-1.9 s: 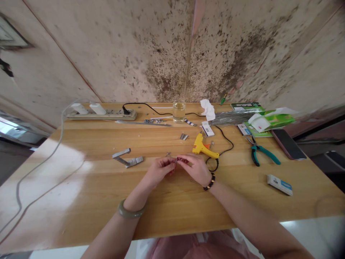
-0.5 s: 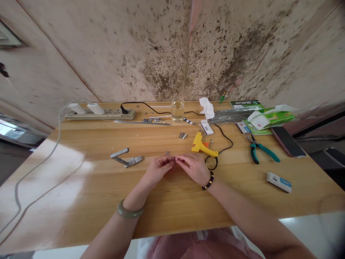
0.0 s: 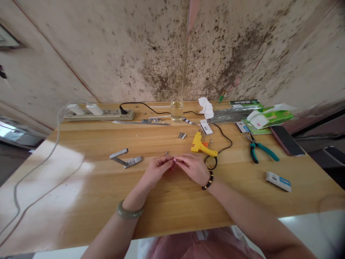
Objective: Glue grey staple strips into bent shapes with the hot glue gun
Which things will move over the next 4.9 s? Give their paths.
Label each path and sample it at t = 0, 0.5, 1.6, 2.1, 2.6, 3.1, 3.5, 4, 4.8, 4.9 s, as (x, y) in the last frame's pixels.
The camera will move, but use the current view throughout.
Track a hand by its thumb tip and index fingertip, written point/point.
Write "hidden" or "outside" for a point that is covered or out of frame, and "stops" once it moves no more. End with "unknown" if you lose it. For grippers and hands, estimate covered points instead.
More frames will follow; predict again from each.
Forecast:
yellow hot glue gun: (199, 145) (199, 145) (199, 145) (199, 145) (199, 145) (199, 145) (199, 145) (198, 142) (191, 156) (189, 161)
thin grey staple strip: (173, 163) (173, 164) (174, 165) (174, 165) (168, 155) (162, 149) (163, 150) (168, 151) stops
left hand: (175, 161)/(177, 163) (174, 160)/(176, 163) (175, 162)/(176, 163) (175, 162)/(176, 163) (171, 158)/(171, 156) (163, 152)/(164, 150) (165, 153)/(164, 151) (169, 154)/(167, 153) stops
right hand: (176, 162)/(173, 160) (176, 162)/(173, 157) (177, 160)/(173, 159) (176, 162)/(172, 158) (180, 156)/(178, 157) (178, 160)/(179, 162) (181, 157)/(179, 154) (205, 152)/(202, 143) (197, 163)/(192, 153) (194, 168)/(189, 158)

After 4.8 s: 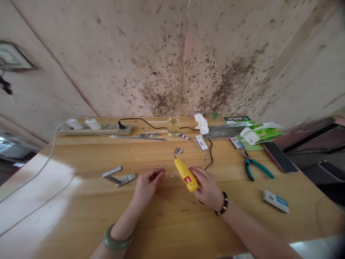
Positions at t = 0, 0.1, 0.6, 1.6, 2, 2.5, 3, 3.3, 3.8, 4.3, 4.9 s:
yellow hot glue gun: (186, 175) (184, 181) (182, 185) (182, 183) stops
right hand: (193, 182)/(187, 171) (190, 188)/(184, 176) (188, 193)/(182, 183) (188, 190)/(183, 184) stops

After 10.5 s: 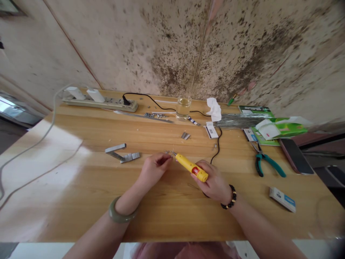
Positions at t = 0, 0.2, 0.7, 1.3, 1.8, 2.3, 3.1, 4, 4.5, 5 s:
yellow hot glue gun: (192, 168) (191, 168) (192, 167) (192, 167) (191, 168) (192, 167) (192, 167) (199, 156) (199, 160) (201, 159)
thin grey staple strip: (172, 155) (173, 155) (172, 156) (173, 155) (172, 156) (172, 156) (172, 156) (172, 154) (169, 150) (167, 149)
right hand: (195, 175)/(193, 171) (194, 175)/(193, 171) (195, 174)/(194, 170) (195, 175)/(194, 170) (194, 175)/(193, 171) (195, 175)/(194, 170) (195, 175)/(194, 171) (205, 164)/(201, 154) (203, 165)/(201, 154) (178, 162)/(179, 165)

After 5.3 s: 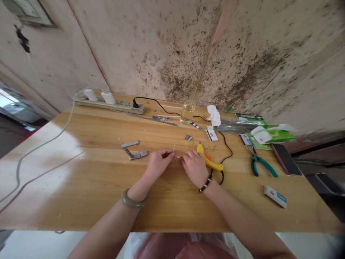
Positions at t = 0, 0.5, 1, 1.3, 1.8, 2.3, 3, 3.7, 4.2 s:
thin grey staple strip: (174, 149) (174, 149) (174, 149) (173, 149) (173, 149) (175, 150) (179, 154) (182, 157) (183, 159)
small bent staple piece: (179, 158) hidden hidden hidden hidden hidden (188, 156) (187, 158) (185, 159)
left hand: (174, 154)/(175, 155) (174, 154)/(174, 154) (175, 154)/(175, 155) (174, 153)/(174, 154) (174, 153)/(174, 154) (176, 156)/(176, 156) (179, 158)/(180, 159) (182, 162)/(182, 164) (183, 163)/(184, 164)
right hand: (180, 159)/(182, 161) (179, 160)/(180, 162) (178, 162)/(179, 162) (180, 166)/(179, 168) (181, 228)/(183, 211) (199, 219)/(196, 218) (192, 159)/(186, 156) (189, 161)/(187, 160) (185, 164)/(181, 162)

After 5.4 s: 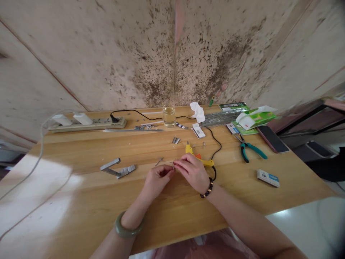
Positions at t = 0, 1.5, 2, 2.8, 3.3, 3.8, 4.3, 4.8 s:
thin grey staple strip: (174, 166) (170, 164) (171, 164) (170, 163) (170, 163) (167, 160) (165, 159) (168, 161)
small bent staple piece: (174, 163) (171, 160) (171, 160) (170, 159) (170, 159) (167, 157) (165, 155) (168, 158)
left hand: (175, 171)/(176, 170) (173, 169)/(174, 169) (172, 169)/(174, 167) (172, 168)/(171, 169) (173, 168)/(173, 169) (170, 166)/(169, 166) (169, 165)/(168, 163) (171, 168)/(171, 166)
right hand: (177, 166)/(172, 163) (175, 170)/(170, 161) (173, 170)/(169, 161) (179, 167)/(171, 159) (178, 167)/(169, 161) (177, 173)/(169, 167) (173, 179)/(165, 175) (179, 169)/(180, 153)

